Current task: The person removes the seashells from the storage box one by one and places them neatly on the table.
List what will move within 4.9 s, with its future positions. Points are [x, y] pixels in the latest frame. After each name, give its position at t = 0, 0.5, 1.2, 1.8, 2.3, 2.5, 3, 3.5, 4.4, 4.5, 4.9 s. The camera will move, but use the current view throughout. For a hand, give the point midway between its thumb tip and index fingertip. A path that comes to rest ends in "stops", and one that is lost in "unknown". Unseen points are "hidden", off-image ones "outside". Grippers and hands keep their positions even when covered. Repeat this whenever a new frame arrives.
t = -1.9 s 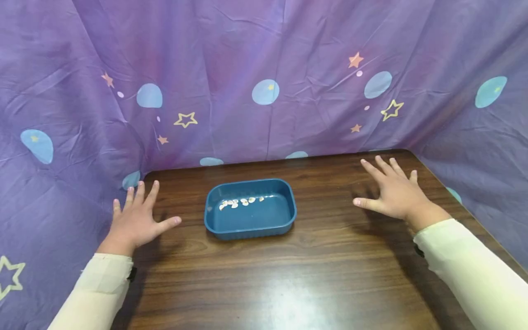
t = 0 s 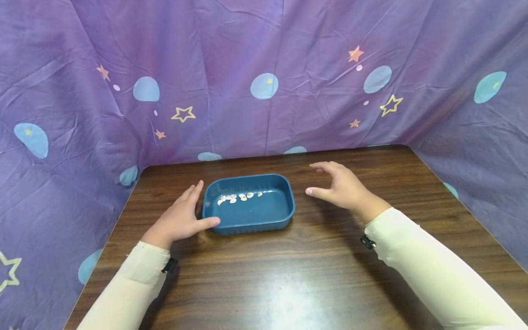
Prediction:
right hand: [315, 178] [303, 178] [289, 182] [278, 183] [268, 188] [266, 189] [267, 188] [267, 190] [269, 195] stops

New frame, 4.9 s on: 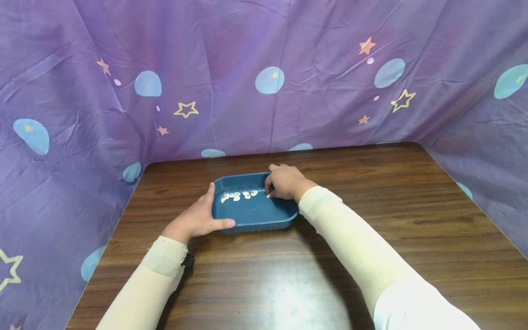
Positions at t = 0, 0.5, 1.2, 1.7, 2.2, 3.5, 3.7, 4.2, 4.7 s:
small white seashell: [268, 196] [269, 196] [268, 195] [264, 191] [265, 181] [306, 177] [308, 182] [309, 190] [309, 193]
right hand: [277, 195] [277, 196] [277, 196] [273, 191] [275, 182] [314, 179] [316, 182] [317, 190] [317, 193]

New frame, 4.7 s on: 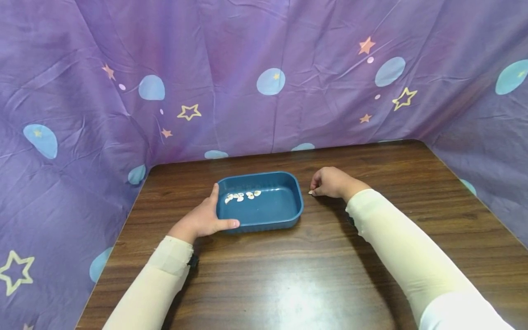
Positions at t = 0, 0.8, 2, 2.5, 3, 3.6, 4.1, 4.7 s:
small white seashell: [257, 192] [257, 192] [257, 192] [257, 194] [262, 198] [260, 202] stops
right hand: [320, 192] [289, 178] [263, 193] [264, 197] [268, 198] [268, 200] stops

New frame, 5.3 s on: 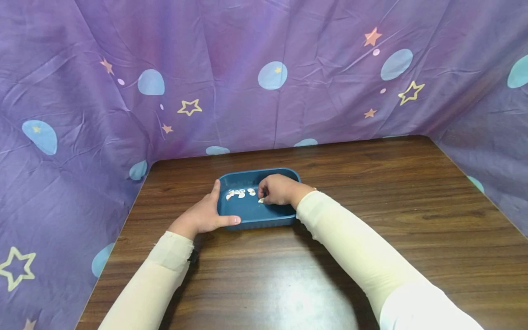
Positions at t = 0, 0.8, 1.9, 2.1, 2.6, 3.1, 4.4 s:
small white seashell: [261, 200] [257, 188] [310, 171] [318, 174] [323, 185] [322, 188] hidden
right hand: [271, 200] [267, 189] [319, 172] [325, 175] [331, 186] [330, 188] [270, 183]

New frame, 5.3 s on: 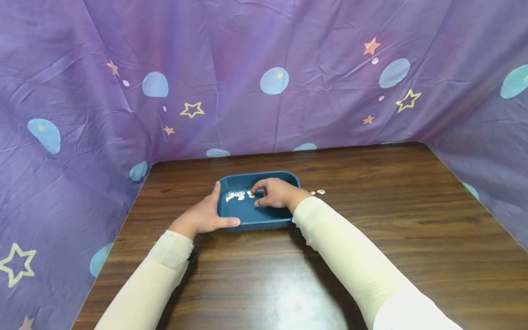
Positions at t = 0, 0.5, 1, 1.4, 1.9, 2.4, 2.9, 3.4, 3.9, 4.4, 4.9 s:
small white seashell: [252, 196] [252, 196] [259, 202] [258, 203] [258, 204] [258, 204] [258, 203] [255, 199] [257, 184] [291, 169] [323, 177]
right hand: [261, 198] [262, 199] [268, 201] [267, 202] [266, 203] [267, 204] [266, 204] [263, 200] [265, 185] [298, 170] [328, 178]

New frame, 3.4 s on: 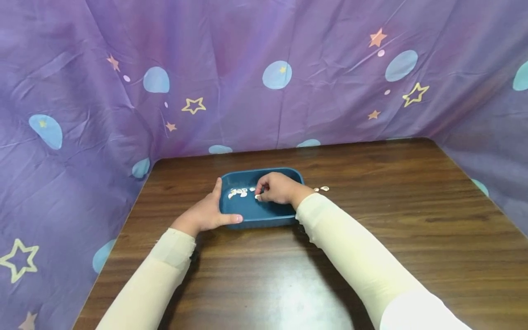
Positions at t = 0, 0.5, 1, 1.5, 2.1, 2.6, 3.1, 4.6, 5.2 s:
small white seashell: [257, 196] [259, 181] [295, 166] [327, 174] [334, 186] stops
right hand: [266, 197] [267, 182] [301, 167] [332, 175] [340, 187] [340, 188] [313, 170] [261, 192] [265, 199]

